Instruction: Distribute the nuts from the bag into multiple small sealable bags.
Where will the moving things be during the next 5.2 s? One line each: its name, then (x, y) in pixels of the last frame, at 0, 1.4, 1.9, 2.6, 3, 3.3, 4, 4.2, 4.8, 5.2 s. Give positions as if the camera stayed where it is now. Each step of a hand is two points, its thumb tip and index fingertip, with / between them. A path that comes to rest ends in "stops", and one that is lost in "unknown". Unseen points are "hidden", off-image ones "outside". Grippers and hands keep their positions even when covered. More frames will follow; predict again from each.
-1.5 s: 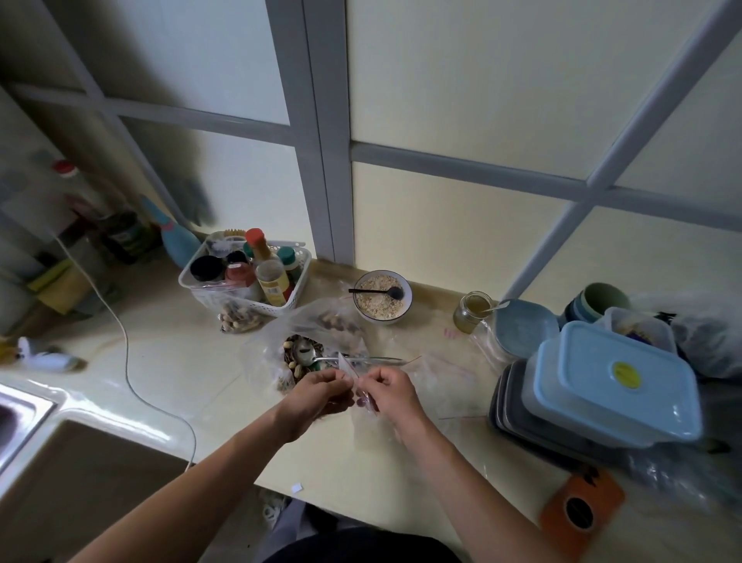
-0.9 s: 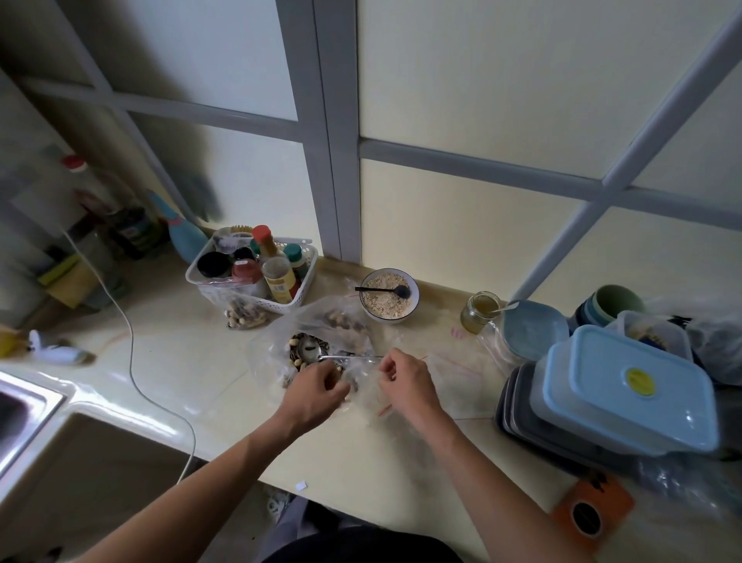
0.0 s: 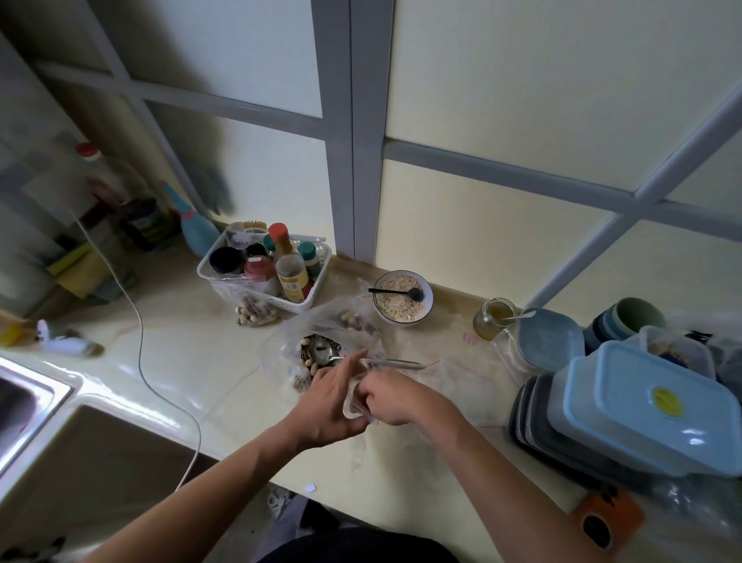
small clear zip bag: (358, 400) (310, 407) (295, 396) (284, 389) (262, 371) (279, 383) (266, 405) (263, 404) (271, 444) (324, 382)
large plastic bag of mixed nuts: (320, 348) (333, 369) (318, 361) (314, 345) (321, 331) (322, 356) (322, 362) (317, 358) (320, 369) (324, 361)
long metal spoon: (369, 360) (359, 360) (338, 318) (338, 345) (362, 325) (360, 353) (359, 350) (347, 352) (364, 348) (361, 355)
left hand: (372, 418)/(366, 352) (313, 415)/(317, 379) (292, 398)/(308, 370) (279, 391)/(291, 363) (276, 320)/(281, 310) (272, 353)/(275, 342) (283, 384)/(285, 347) (282, 372)/(284, 348) (302, 434)/(296, 430) (329, 338)/(319, 345)
right hand: (371, 397)/(360, 405) (400, 377)/(395, 366) (336, 327)/(341, 321) (331, 323)/(345, 313) (363, 311)/(362, 337) (359, 336)/(356, 362) (360, 343)/(358, 341) (347, 354)/(342, 356) (356, 341)/(355, 368) (357, 340)/(351, 352)

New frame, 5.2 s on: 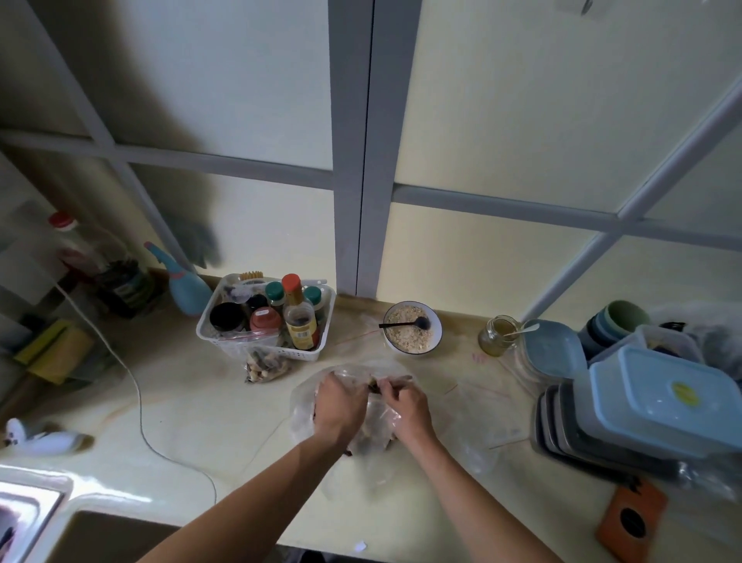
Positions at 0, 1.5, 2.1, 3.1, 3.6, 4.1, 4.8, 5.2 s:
small clear zip bag: (366, 432) (326, 468) (326, 462) (331, 449) (335, 450) (341, 473) (348, 468) (336, 475)
large plastic bag of mixed nuts: (357, 409) (356, 413) (367, 412) (355, 412) (364, 413) (371, 423) (370, 420) (361, 422)
long metal spoon: (390, 395) (396, 416) (418, 402) (382, 406) (404, 405) (412, 407) (385, 433) (392, 427)
left hand: (363, 384)/(354, 394) (344, 434)/(340, 417) (347, 431)/(360, 423) (356, 410)/(361, 395) (350, 406)/(350, 421) (349, 426)/(354, 419) (352, 422)/(341, 395) (340, 426)/(340, 438)
right hand: (386, 380)/(380, 394) (386, 409)/(375, 415) (418, 400)/(405, 406) (384, 405)/(375, 395) (404, 404)/(396, 403) (415, 420)/(407, 407) (393, 435)/(388, 432) (386, 425)/(377, 429)

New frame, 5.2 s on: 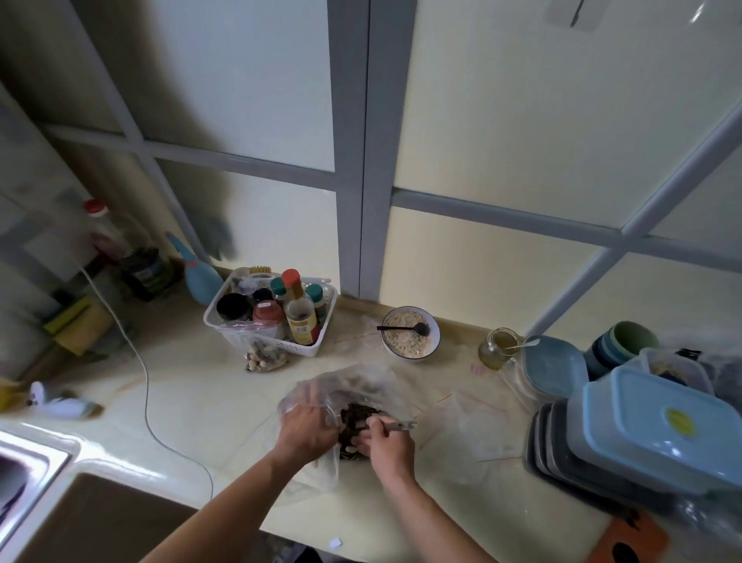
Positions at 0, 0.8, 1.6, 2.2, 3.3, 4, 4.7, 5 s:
small clear zip bag: (315, 467) (314, 468) (334, 476) (333, 472) (331, 437) (327, 451) (321, 452) (330, 453)
long metal spoon: (377, 427) (392, 427) (381, 435) (379, 433) (390, 416) (370, 417) (395, 404) (387, 408)
left hand: (324, 419)/(323, 431) (332, 415)/(328, 431) (359, 438)/(339, 401) (357, 427)/(338, 402) (339, 411)/(311, 373) (339, 424)/(318, 390) (336, 421)/(336, 428) (351, 426)/(343, 421)
right hand: (371, 425)/(362, 427) (391, 420)/(377, 420) (384, 436)/(371, 430) (384, 447)/(373, 440) (396, 423)/(396, 433) (373, 409)/(361, 414) (418, 395)/(399, 404) (402, 395)/(388, 406)

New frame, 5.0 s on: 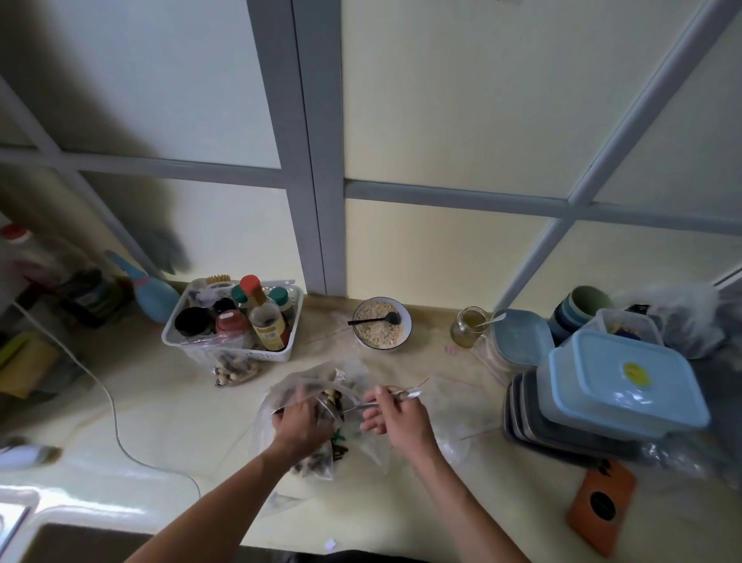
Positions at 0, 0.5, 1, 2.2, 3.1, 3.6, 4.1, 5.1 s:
small clear zip bag: (313, 457) (319, 450) (320, 442) (305, 431) (305, 424) (309, 423) (318, 429) (311, 437)
long metal spoon: (365, 404) (349, 421) (358, 402) (377, 388) (338, 385) (346, 396) (379, 391) (336, 425)
left hand: (331, 426)/(322, 423) (331, 423)/(310, 401) (334, 424)/(297, 399) (307, 424)/(297, 368) (314, 418)/(293, 389) (318, 417)/(292, 391) (322, 414)/(306, 393) (327, 430)/(295, 396)
right hand: (378, 389)/(366, 401) (354, 430)/(340, 420) (387, 400)/(373, 400) (378, 391)/(376, 399) (327, 371)/(326, 388) (343, 385)/(339, 386) (392, 381)/(382, 387) (338, 439)/(324, 432)

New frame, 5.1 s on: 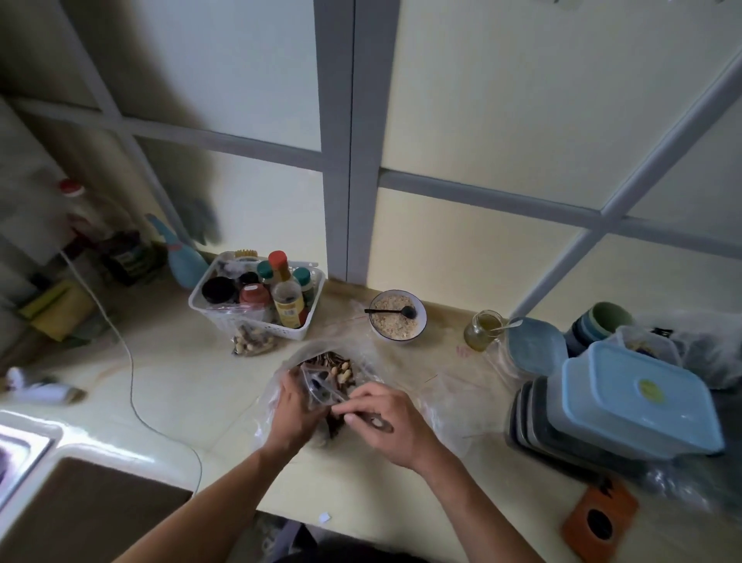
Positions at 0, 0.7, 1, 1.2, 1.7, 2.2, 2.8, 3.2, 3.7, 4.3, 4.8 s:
small clear zip bag: (319, 412) (320, 400) (321, 397) (326, 394) (331, 397) (326, 390) (230, 335) (212, 368) (230, 346) (232, 352) (232, 352)
long metal spoon: (345, 402) (369, 397) (378, 396) stops
left hand: (335, 408)/(307, 371) (344, 406)/(316, 382) (348, 406)/(315, 377) (353, 403)/(320, 372) (347, 414)/(328, 368) (304, 376)/(298, 365) (186, 302)/(191, 305) (184, 355)/(188, 357) (199, 323)/(192, 305) (282, 357)/(282, 343) (376, 464)/(386, 458)
right hand: (347, 413)/(334, 405) (381, 387)/(375, 395) (421, 392)/(431, 395) (419, 385)/(426, 369) (357, 403)/(354, 406) (341, 351)/(342, 356) (218, 306)/(223, 284) (209, 352)/(204, 343) (250, 321)/(254, 309) (374, 361)/(369, 350) (431, 462)/(427, 448)

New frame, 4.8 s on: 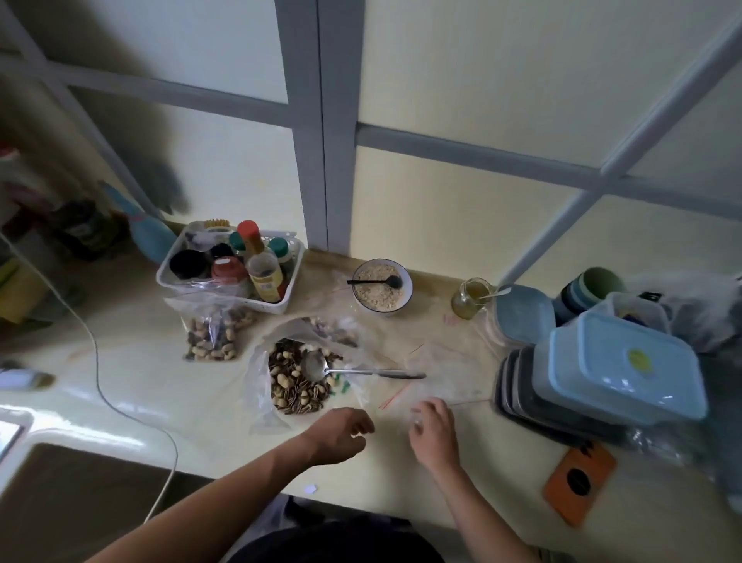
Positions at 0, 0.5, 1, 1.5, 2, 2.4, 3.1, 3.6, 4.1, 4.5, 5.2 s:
small clear zip bag: (438, 389) (438, 389) (438, 396) (433, 385) (391, 389) (384, 398) (382, 410) (381, 412) (380, 408) (374, 408) (369, 404)
left hand: (360, 439)/(371, 432) (361, 440)/(368, 435) (353, 436)/(361, 431) (375, 389)/(378, 384) (370, 377)/(359, 374) (373, 386)/(364, 384) (369, 400)/(383, 394) (365, 392)/(370, 401) (351, 390)/(351, 399) (349, 399)/(350, 396) (353, 381)/(353, 377)
right hand: (417, 432)/(413, 418) (434, 412)/(440, 392) (464, 379)/(454, 359) (417, 352)/(421, 368) (380, 377)/(379, 375) (361, 373)/(364, 379) (362, 390)/(366, 387) (371, 389)/(373, 389) (388, 393)/(395, 390) (387, 394)/(384, 388) (380, 385)/(367, 385)

